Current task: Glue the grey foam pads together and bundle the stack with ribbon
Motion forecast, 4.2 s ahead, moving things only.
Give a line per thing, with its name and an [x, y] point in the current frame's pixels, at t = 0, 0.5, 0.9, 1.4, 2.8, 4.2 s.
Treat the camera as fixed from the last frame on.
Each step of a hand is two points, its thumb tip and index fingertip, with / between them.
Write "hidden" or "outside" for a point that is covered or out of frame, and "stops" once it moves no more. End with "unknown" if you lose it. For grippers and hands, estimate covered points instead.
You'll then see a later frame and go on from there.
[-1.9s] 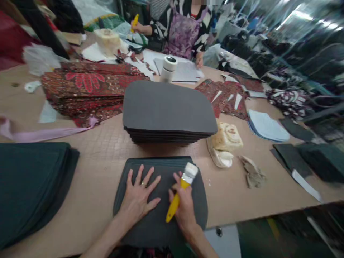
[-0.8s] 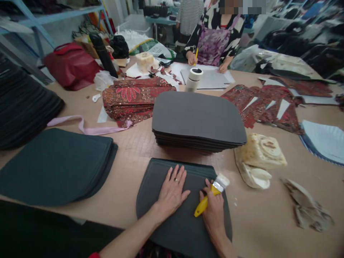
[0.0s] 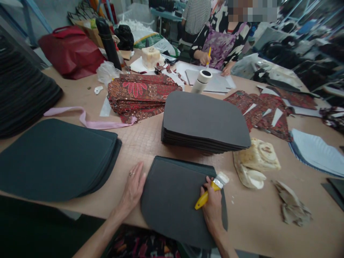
yellow-handled glue brush: [211, 191] [230, 210] [212, 201] [209, 200] [124, 180] [239, 207]
dark green fabric panel: [58, 158] [58, 158] [58, 158] [58, 158] [41, 176] [193, 208]
left hand: [145, 174]/[144, 163] [145, 186]/[141, 175] [164, 207]/[164, 189] [101, 204]/[89, 186] [73, 210]/[88, 199] [153, 220]/[163, 211]
right hand: [201, 188]/[201, 185] [220, 206]/[222, 201] [201, 202]/[202, 197] [198, 203]/[198, 196] [109, 186]/[115, 175] [228, 208]/[226, 200]

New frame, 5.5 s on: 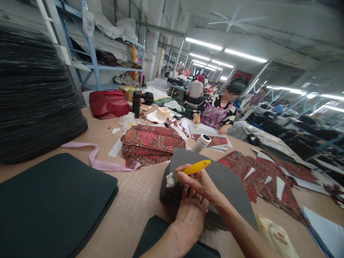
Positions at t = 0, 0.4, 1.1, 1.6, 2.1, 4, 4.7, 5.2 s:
yellow-handled glue brush: [187, 172] [187, 166] [203, 139] [226, 150] [267, 170] hidden [199, 198] [213, 200]
left hand: [208, 210]/[210, 196] [207, 205]/[209, 194] [208, 199]/[207, 190] [207, 198]/[211, 190] [204, 195]/[215, 191] [170, 180]/[174, 172] [166, 175]/[180, 167] [166, 174]/[181, 166]
right hand: [178, 172]/[176, 173] [180, 165]/[178, 165] [195, 138]/[194, 139] [220, 148]/[218, 149] [258, 165]/[253, 166] unknown

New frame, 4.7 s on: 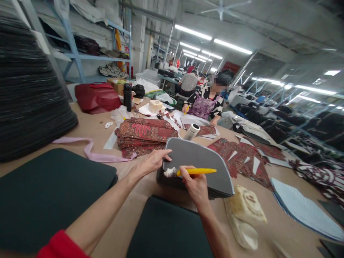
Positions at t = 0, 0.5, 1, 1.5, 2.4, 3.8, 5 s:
yellow-handled glue brush: [188, 171] [199, 172] [256, 192] [278, 199] [311, 228] [300, 189] outside
grey foam pad: [198, 164] [198, 164] [198, 164] [198, 164] [202, 159] [225, 176] [189, 257]
left hand: [161, 159]/[172, 152] [161, 158]/[173, 151] [166, 158]/[174, 150] [169, 158]/[176, 151] [207, 179]/[210, 169] [193, 153]/[200, 154] outside/[140, 227]
right hand: [182, 167]/[180, 172] [190, 167]/[189, 172] [246, 184]/[244, 192] [265, 190]/[265, 202] [298, 213]/[279, 203] [270, 196]/[265, 184] outside

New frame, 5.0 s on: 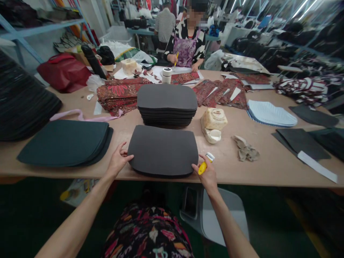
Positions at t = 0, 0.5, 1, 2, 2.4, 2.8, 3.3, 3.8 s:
yellow-handled glue brush: [205, 164] [201, 164] [199, 164] [198, 164] [199, 163] [200, 163] [199, 164] [198, 165]

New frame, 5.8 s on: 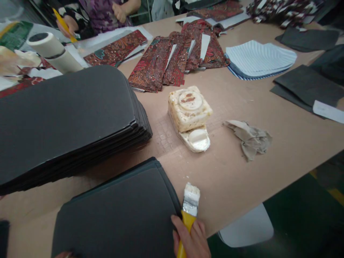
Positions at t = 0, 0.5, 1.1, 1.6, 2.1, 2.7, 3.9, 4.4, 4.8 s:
yellow-handled glue brush: [188, 219] [186, 216] [154, 205] [172, 203] [173, 202] [175, 202] [160, 213] [111, 237] outside
grey foam pad: [116, 222] [115, 223] [106, 250] [104, 254] outside [107, 249] outside outside outside
right hand: [179, 229]/[171, 218] [180, 227]/[173, 218] [141, 210]/[140, 202] [157, 215]/[165, 203] unknown

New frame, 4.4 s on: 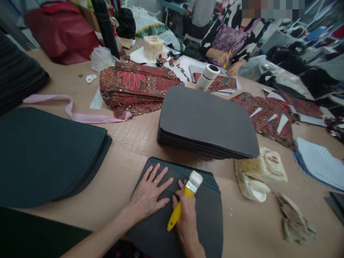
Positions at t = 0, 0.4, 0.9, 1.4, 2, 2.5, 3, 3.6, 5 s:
yellow-handled glue brush: [184, 200] [184, 210] [184, 229] [93, 181] [223, 221] outside [177, 106] [181, 60] [287, 106]
dark green fabric panel: [46, 155] [46, 155] [15, 157] outside [168, 199] [176, 181] stops
left hand: [165, 198]/[173, 180] [135, 194]/[136, 173] outside/[20, 192] [45, 229]/[58, 215] outside/[168, 250] [222, 159]/[229, 140] [209, 142]/[209, 128] [208, 145]/[208, 131] [207, 134]/[219, 128]

